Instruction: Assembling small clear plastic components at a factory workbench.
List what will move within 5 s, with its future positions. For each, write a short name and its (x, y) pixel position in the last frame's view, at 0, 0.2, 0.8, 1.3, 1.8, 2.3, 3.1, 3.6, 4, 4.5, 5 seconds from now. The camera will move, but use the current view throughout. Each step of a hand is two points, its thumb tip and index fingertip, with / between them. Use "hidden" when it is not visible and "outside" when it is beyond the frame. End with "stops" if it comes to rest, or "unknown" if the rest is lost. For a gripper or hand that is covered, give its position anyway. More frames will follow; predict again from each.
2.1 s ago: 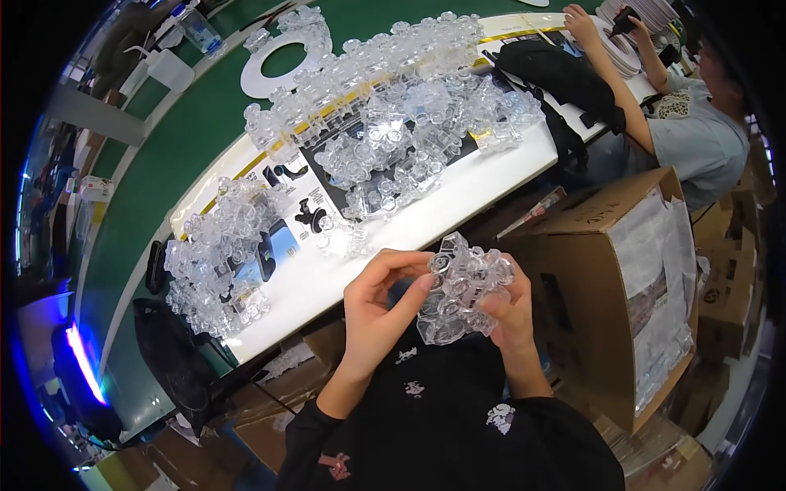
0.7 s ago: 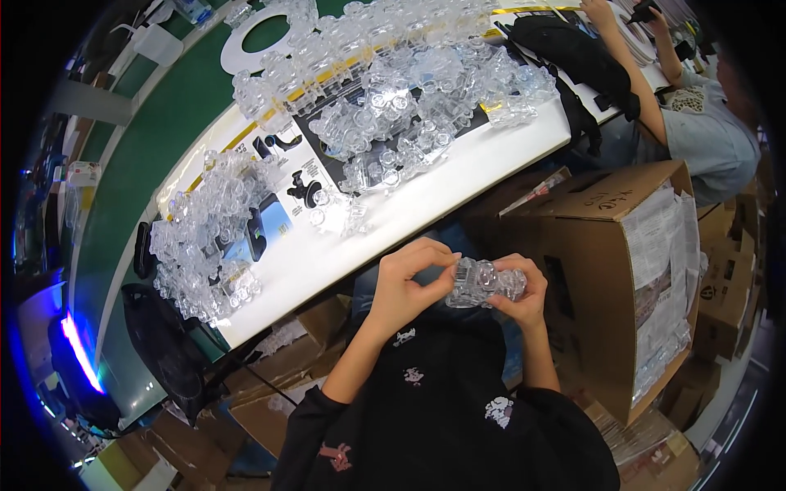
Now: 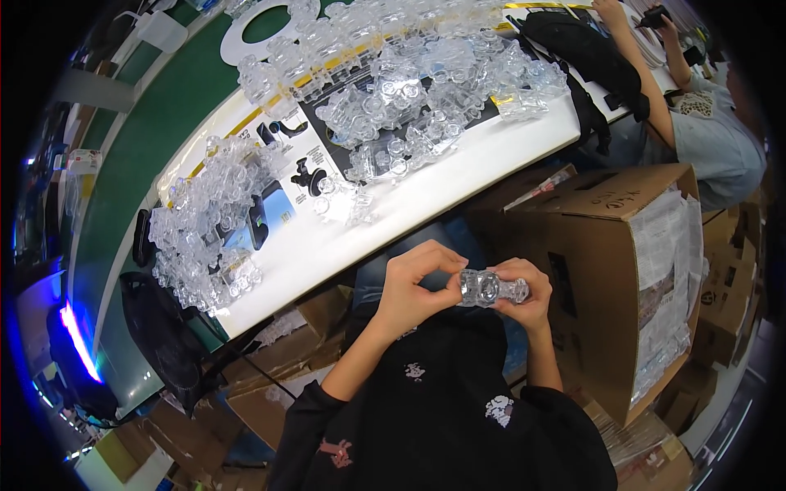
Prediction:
clear plastic component cluster: (493, 288) (491, 286) (490, 282) (487, 281) (483, 285) (478, 287) (478, 282) (456, 287) (453, 288) (459, 286) (466, 278)
left hand: (456, 279)/(458, 269) (455, 278)/(456, 268) (457, 275)/(457, 262) (457, 274)/(456, 261) (453, 279)/(449, 267) (447, 286)/(445, 276) (449, 269)/(450, 261) (429, 275)/(433, 263) (426, 275)/(426, 270) (428, 272)/(431, 266) (450, 261)/(449, 249)
right hand: (488, 305)/(498, 273) (487, 303)/(496, 271) (489, 302)/(500, 267) (505, 282)/(495, 253) (501, 279)/(483, 255) (494, 283)/(481, 259) (479, 294)/(488, 267) (470, 301)/(471, 283) (465, 303)/(465, 284) (460, 298)/(468, 274) (475, 291)/(477, 260)

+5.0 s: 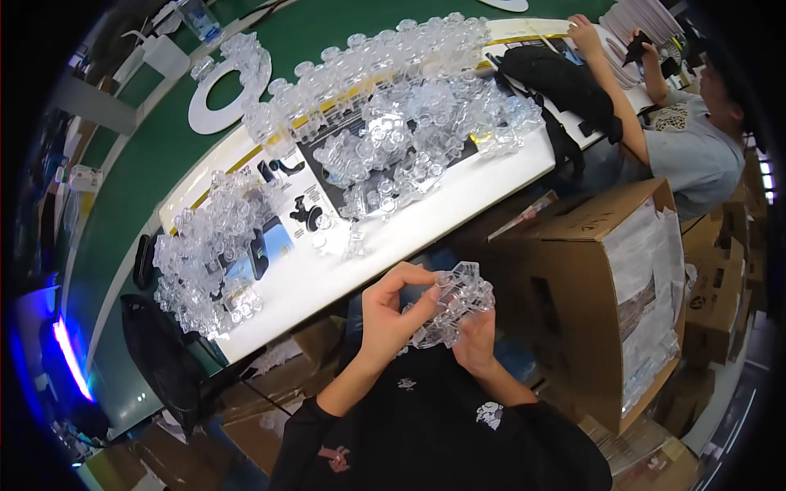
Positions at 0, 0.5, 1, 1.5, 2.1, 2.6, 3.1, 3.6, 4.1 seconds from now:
clear plastic component cluster: (452, 304) (455, 307) (460, 295) (443, 290) (436, 287) (454, 289) (439, 312) (441, 313) (434, 307)
left hand: (437, 290)/(436, 279) (437, 295)/(433, 288) (441, 279)/(443, 276) (431, 273)/(428, 272) (414, 273)/(417, 272) (430, 278)/(431, 278) (416, 298)/(421, 295) (366, 321)/(376, 246) (389, 359)/(308, 249)
right hand: (461, 316)/(462, 287) (463, 329)/(468, 290) (444, 294)/(434, 246) (398, 290)/(387, 241) (391, 290)/(386, 239) (442, 295)/(440, 243) (451, 328)/(462, 291) (438, 326)/(454, 295) (428, 315)/(438, 279)

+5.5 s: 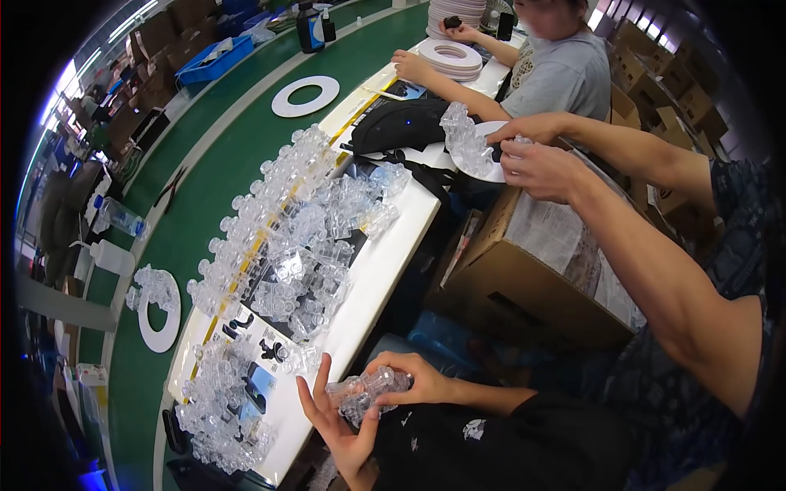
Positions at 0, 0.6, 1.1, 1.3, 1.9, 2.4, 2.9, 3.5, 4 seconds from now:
left hand: (377, 405)/(295, 375) (374, 408)/(311, 375) (370, 410)/(311, 376) (367, 410)/(312, 375) (366, 410)/(330, 378) (365, 411)/(330, 380) (370, 408)/(322, 375) (372, 409)/(340, 376) (366, 408)/(337, 378)

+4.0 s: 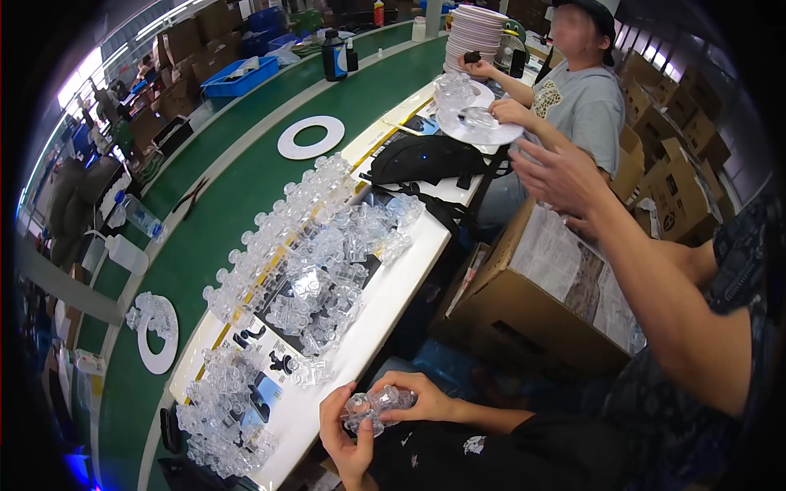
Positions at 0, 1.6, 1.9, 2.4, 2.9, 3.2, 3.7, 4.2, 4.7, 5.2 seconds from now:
clear plastic component cluster: (377, 408) (377, 408) (378, 409) (376, 410) (329, 428) (302, 432) (303, 428) stops
left hand: (372, 419)/(345, 389) (361, 414)/(345, 391) (356, 410)/(348, 392) (358, 409)/(342, 391) (289, 422)/(277, 411) (264, 420)/(253, 406) (266, 412)/(255, 400) stops
right hand: (383, 420)/(373, 392) (382, 421)/(374, 394) (385, 421)/(377, 395) (384, 421)/(376, 393) (467, 449)/(421, 426) outside (434, 460)/(410, 458) (376, 379)/(361, 373) (366, 373)/(355, 369) (370, 378)/(359, 374)

